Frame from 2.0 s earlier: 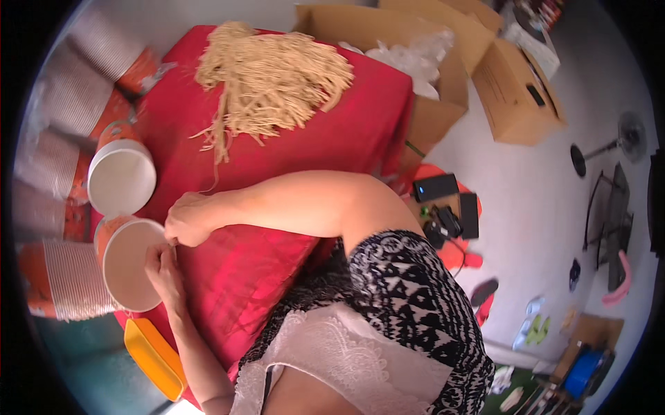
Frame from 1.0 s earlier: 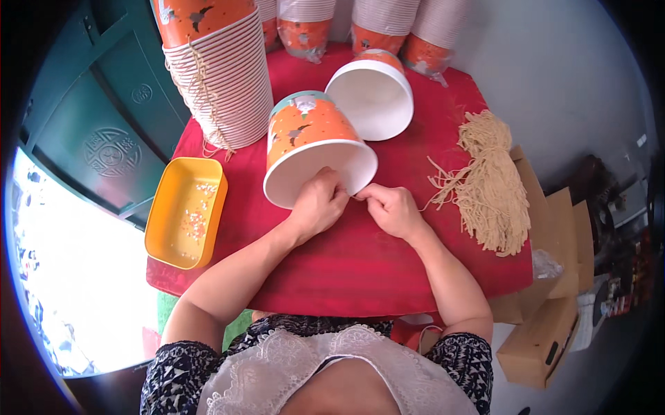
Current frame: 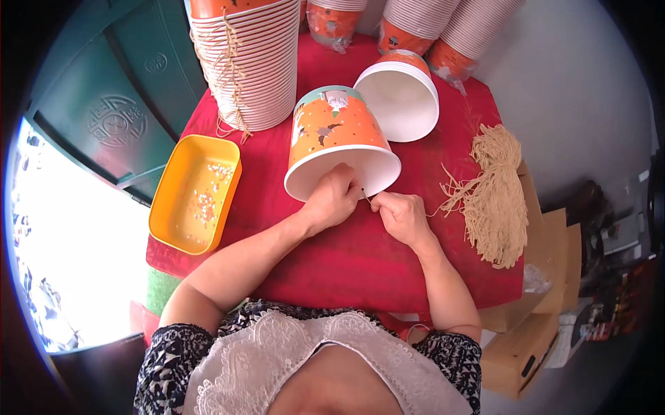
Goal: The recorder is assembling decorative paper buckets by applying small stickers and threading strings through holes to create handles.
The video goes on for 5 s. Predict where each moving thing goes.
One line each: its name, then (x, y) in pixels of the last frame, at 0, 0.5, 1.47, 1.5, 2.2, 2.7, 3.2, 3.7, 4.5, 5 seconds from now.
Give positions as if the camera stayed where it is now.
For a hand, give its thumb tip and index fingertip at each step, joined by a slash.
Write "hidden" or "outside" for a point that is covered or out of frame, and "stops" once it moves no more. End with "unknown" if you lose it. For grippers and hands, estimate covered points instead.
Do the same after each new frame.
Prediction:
orange decorated paper bucket: (338, 143) (333, 143) (362, 158) (361, 155) (341, 164) (331, 142) stops
beige twine string: (368, 199) (369, 208) (398, 161) (398, 161) (399, 149) (381, 153) (358, 192) (395, 181) (357, 208) (357, 213)
left hand: (354, 186)/(351, 189) (353, 187)/(350, 189) (362, 195)/(376, 147) (360, 188)/(376, 130) (336, 231)/(327, 170) (311, 173)/(330, 131) (293, 182)/(306, 138) (371, 248)/(378, 219) (345, 236)/(342, 231) (338, 226)/(334, 222)
right hand: (382, 202)/(377, 206) (372, 192)/(374, 198) (397, 162)/(406, 168) (397, 163)/(405, 168) (401, 150)/(405, 150) (396, 174)/(400, 161) (374, 243)/(371, 255) (431, 191)/(418, 209) (389, 211)/(398, 184) (383, 206)/(382, 206)

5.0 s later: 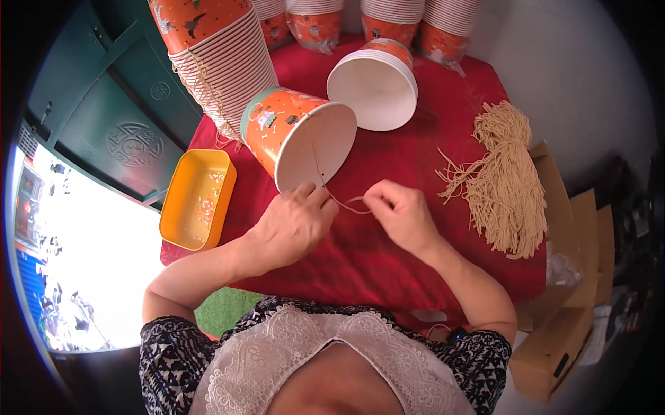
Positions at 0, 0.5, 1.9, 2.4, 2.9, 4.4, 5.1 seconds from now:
orange decorated paper bucket: (299, 138) (299, 135) (306, 153) (306, 152) (305, 149) (317, 158) (303, 152)
beige twine string: (343, 205) (391, 163) (363, 183) (362, 184) (360, 187) (368, 169) (367, 176)
left hand: (325, 219)/(321, 215) (293, 200)/(292, 187) (300, 178)/(310, 176) (309, 184)/(322, 179) (325, 191)/(344, 184) (318, 174)/(315, 176) (334, 214)/(346, 198)
right hand: (370, 197)/(371, 197) (443, 130)/(441, 134) (368, 209)/(377, 221) (364, 207)/(371, 217) (359, 204)/(365, 209) (369, 219)/(373, 223) (365, 215)/(368, 218)

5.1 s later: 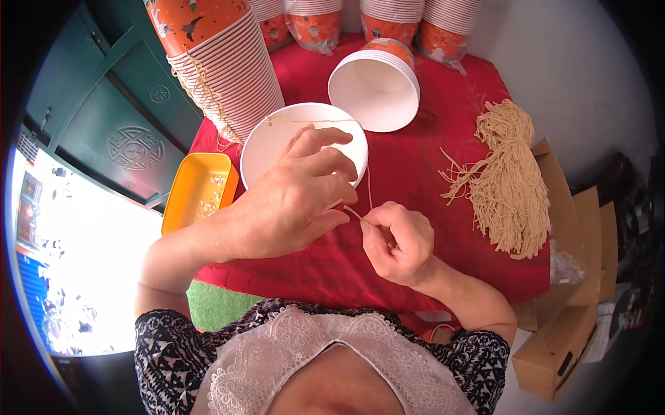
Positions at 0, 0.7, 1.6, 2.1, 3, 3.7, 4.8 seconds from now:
orange decorated paper bucket: (303, 156) (306, 157) (304, 153) (305, 159) (300, 148) (305, 150) (315, 145)
beige twine string: (369, 178) (368, 161) (363, 154) (364, 162) (350, 171) (317, 185) (310, 186)
left hand: (336, 217)/(347, 202) (338, 194)/(326, 194) (329, 192)/(340, 188) (336, 206)/(334, 205) (325, 185)/(321, 187) (340, 187)/(337, 191) (353, 200)/(350, 192)
right hand: (367, 219)/(370, 221) (360, 214)/(366, 214) (353, 207)/(361, 207) (352, 211)/(357, 213) (344, 179)/(346, 195) (354, 183)/(365, 195) (343, 200)/(340, 196)

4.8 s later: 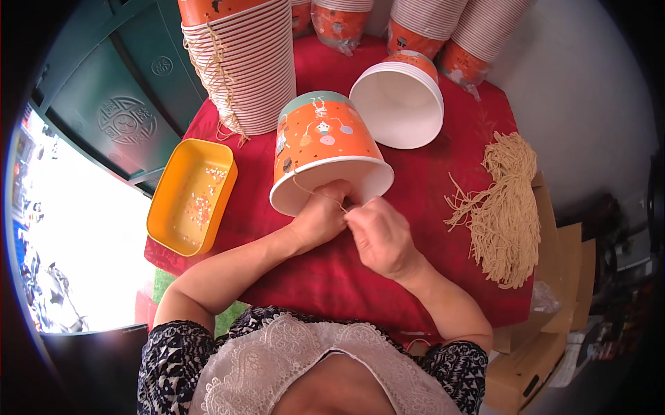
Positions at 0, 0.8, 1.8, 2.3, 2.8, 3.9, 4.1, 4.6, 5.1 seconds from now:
orange decorated paper bucket: (326, 150) (332, 149) (330, 146) (327, 145) (325, 146) (335, 139) (335, 139) (334, 138) (326, 139)
beige twine string: (317, 194) (308, 223) (297, 210) (293, 197) (295, 196) (299, 217) (299, 218) (298, 215) (296, 207)
left hand: (356, 213)/(354, 204) (356, 202)/(355, 202) (355, 198)/(351, 199) (354, 193)/(351, 195) (354, 197)/(349, 194) (345, 193)/(347, 187) (349, 194)/(348, 189) (349, 194)/(349, 189) (345, 184)/(344, 182)
right hand: (354, 216)/(354, 213) (371, 199)/(370, 189) (363, 197)/(368, 196) (363, 197)/(366, 197) (367, 192)/(367, 188) (366, 191)/(360, 179) (366, 190)/(361, 178) (363, 193)/(363, 188) (363, 201)/(368, 203)

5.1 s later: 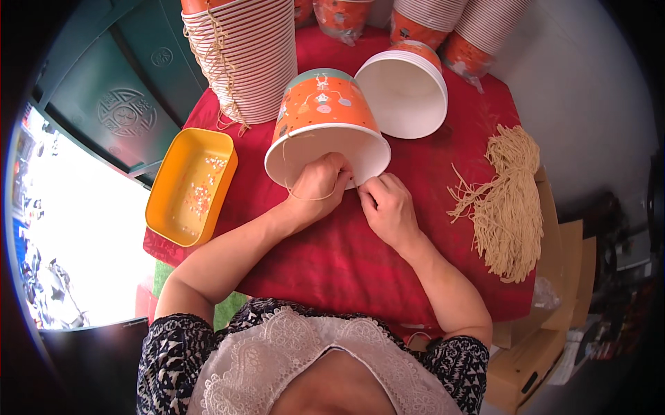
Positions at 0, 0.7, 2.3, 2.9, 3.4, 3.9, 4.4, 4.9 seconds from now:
beige twine string: (296, 197) (293, 185) (317, 201) (341, 194) (331, 186) (331, 180) (331, 177) (327, 181)
left hand: (346, 174)/(345, 171) (341, 171)/(339, 174) (350, 187)/(350, 181) (349, 179)/(347, 178) (358, 186)/(357, 186) (355, 179)/(353, 180) (357, 170)/(356, 178) (347, 180)/(348, 175)
right hand: (364, 191)/(369, 193) (366, 192)/(369, 193) (364, 195)/(362, 182) (389, 188)/(384, 194) (366, 184)/(368, 177) (364, 184)/(368, 180) stops

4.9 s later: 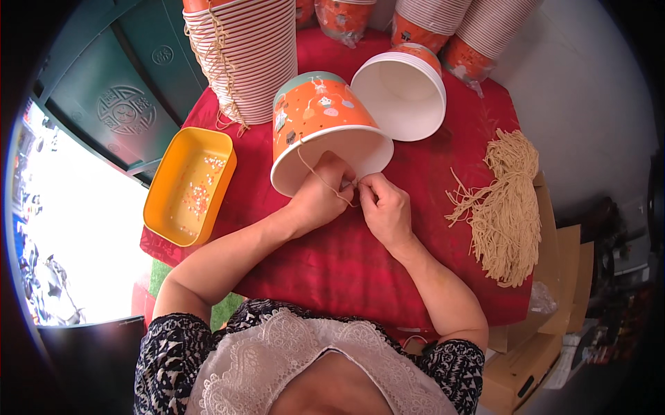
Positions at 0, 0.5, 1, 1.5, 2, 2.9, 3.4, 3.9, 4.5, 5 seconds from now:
orange decorated paper bucket: (327, 131) (329, 131) (328, 132) (329, 129) (328, 129) (325, 130) (323, 129) (323, 128) (333, 126) (400, 90)
beige twine string: (326, 184) (327, 183) (325, 181) (325, 180) (324, 180) (322, 180) (321, 176) (320, 171) (330, 163) (393, 142)
left hand: (347, 183)/(347, 178) (346, 189)/(347, 187) (346, 185)/(347, 184) (345, 185)/(348, 182) (345, 183)/(345, 182) (342, 181)/(341, 181) (340, 180)/(338, 180) (340, 177)/(336, 175) (342, 181)/(340, 178) (307, 217)/(319, 231)
right hand: (363, 185)/(365, 186) (362, 187)/(366, 183) (361, 189)/(360, 186) (360, 188)/(362, 185) (359, 187)/(360, 185) (361, 193)/(363, 189) (366, 196)/(361, 190) (364, 197)/(360, 195) (372, 169)/(377, 188) (429, 140)/(413, 158)

